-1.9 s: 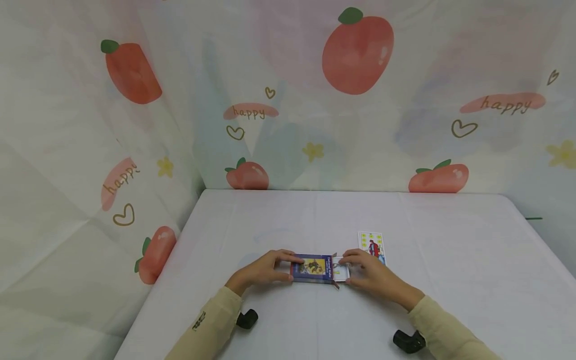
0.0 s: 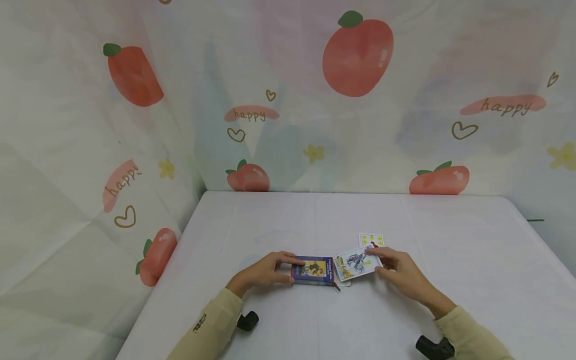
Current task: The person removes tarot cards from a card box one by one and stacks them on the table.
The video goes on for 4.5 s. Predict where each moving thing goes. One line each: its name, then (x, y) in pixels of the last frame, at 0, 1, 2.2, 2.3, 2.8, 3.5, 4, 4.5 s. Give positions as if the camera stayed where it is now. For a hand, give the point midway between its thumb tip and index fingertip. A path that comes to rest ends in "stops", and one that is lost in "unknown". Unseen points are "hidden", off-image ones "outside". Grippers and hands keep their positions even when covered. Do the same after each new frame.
tarot card with blue-gray knight: (357, 263) (374, 262) (380, 246) (380, 246) (378, 245) (376, 248) stops
right hand: (379, 259) (389, 245) (391, 229) (391, 229) (387, 229) (386, 233) (386, 235) (384, 237)

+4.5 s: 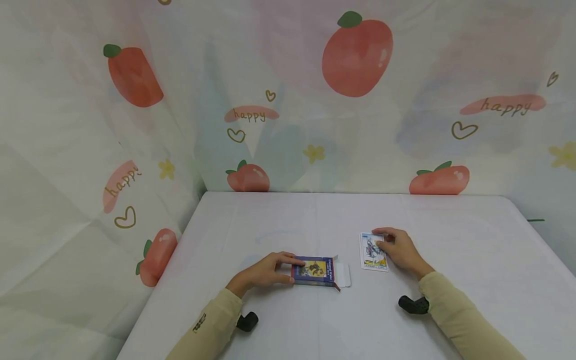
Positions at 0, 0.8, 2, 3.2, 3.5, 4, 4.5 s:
right hand: (384, 237) (385, 237) (384, 234) (360, 255) (349, 271) (343, 273) (342, 276)

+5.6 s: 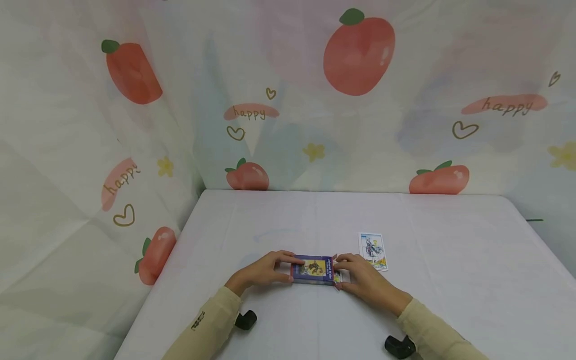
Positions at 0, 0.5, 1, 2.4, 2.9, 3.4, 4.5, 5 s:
tarot card with colorful wheel: (338, 275) (341, 272) (340, 274) (345, 268) (354, 265) (364, 256) (384, 257) (386, 249)
right hand: (344, 276) (349, 273) (347, 275) (366, 265) (373, 256) (380, 247) (390, 241) (394, 237)

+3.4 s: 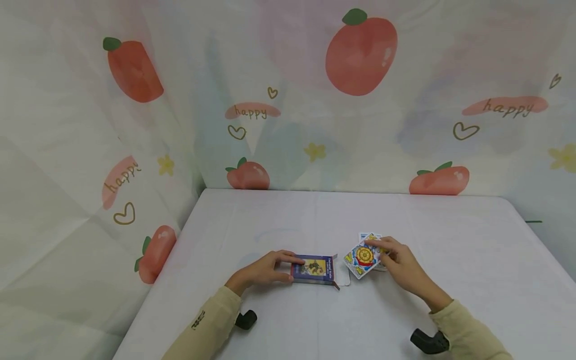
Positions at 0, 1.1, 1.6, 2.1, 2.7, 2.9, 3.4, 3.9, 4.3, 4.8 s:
tarot card with colorful wheel: (364, 256) (384, 257) (386, 249) (383, 246) (379, 246) (377, 247) stops
right hand: (380, 247) (390, 241) (394, 237) (392, 235) (388, 235) (386, 237) (387, 238) stops

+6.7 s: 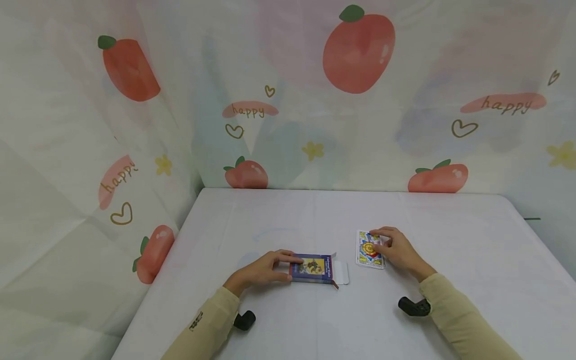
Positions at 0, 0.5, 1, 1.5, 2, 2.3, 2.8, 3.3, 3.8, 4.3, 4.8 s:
right hand: (381, 240) (369, 239) (371, 242) (368, 243) (355, 257) (347, 268) (345, 270) (343, 270) (340, 272) (342, 274) (348, 273)

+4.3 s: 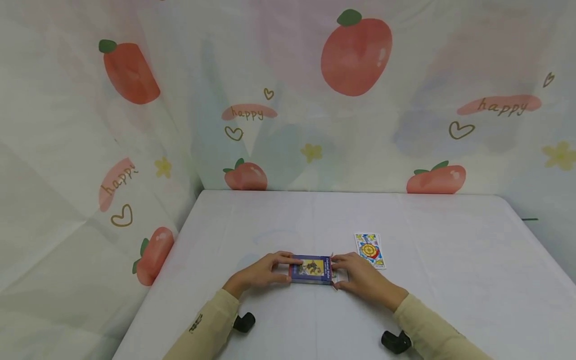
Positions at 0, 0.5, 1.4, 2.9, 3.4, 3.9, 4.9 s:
pale white tarot card: (336, 273) (339, 272) (341, 269) (348, 266) (355, 263) (364, 261) (379, 260)
right hand: (341, 275) (347, 274) (354, 270) (368, 267) (378, 259) (387, 252) (391, 242)

